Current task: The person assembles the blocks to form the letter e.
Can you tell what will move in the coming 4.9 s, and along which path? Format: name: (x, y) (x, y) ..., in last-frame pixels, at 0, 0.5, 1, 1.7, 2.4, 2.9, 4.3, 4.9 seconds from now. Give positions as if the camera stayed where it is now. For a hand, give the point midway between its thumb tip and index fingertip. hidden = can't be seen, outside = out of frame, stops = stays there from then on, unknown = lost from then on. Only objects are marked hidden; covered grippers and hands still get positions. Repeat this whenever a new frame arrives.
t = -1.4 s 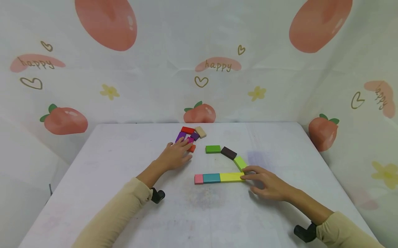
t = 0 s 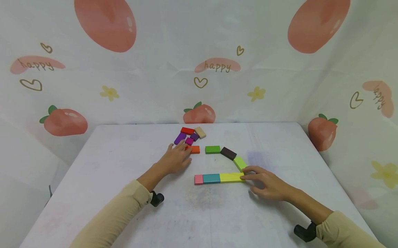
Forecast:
purple rectangular block: (168, 157) (168, 157) (168, 157) (168, 157) (168, 157) (168, 157) (170, 161) (176, 165)
left hand: (190, 156) (192, 157) (193, 159) (194, 158) (195, 159) (195, 160) (168, 160) (173, 165)

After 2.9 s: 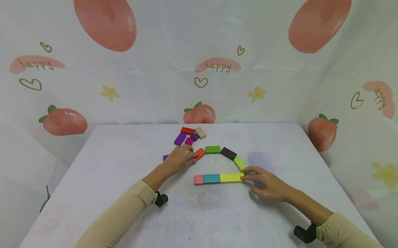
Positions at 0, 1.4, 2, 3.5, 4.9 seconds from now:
purple rectangular block: (166, 158) (171, 161) (176, 165) (189, 169) (190, 169)
left hand: (195, 160) (168, 160) (173, 165) (186, 170) (187, 170)

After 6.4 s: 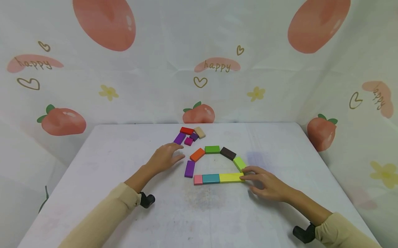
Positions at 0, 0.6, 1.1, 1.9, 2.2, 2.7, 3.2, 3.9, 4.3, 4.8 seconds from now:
purple rectangular block: (179, 138) (179, 139) (174, 146) (175, 155) (175, 159) (174, 161) (174, 168) (178, 179) (181, 184) (183, 187)
left hand: (182, 154) (177, 148) (172, 153) (171, 162) (171, 166) (169, 167) (169, 175) (174, 187) (176, 192) (179, 196)

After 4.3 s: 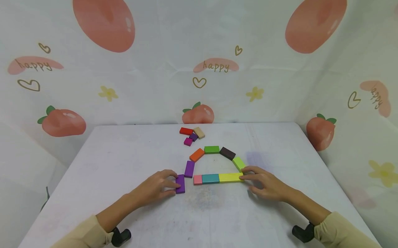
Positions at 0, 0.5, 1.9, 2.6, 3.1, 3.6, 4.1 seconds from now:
purple rectangular block: (180, 184) (182, 187) (189, 188) stops
left hand: (176, 192) (178, 196) (186, 196) (186, 189) (183, 187) (183, 187) (185, 192)

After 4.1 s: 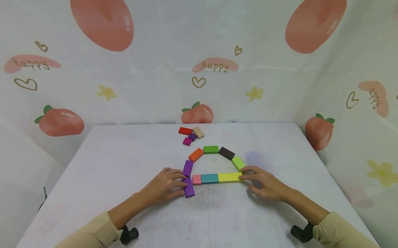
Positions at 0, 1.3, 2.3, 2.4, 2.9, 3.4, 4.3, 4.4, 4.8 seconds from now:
left hand: (184, 192) (185, 190) (186, 191) (186, 191) (183, 157) (179, 140) (179, 131) stops

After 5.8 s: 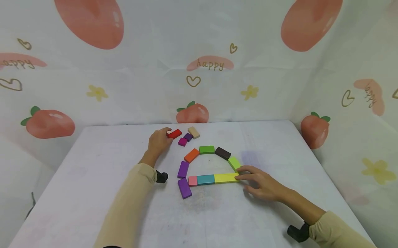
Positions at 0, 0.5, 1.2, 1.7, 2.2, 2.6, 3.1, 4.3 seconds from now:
red block: (174, 134) (174, 134) (193, 157) (202, 182) (203, 200) (200, 202) stops
left hand: (168, 135) (166, 133) (186, 155) (196, 178) (198, 193) (197, 195) stops

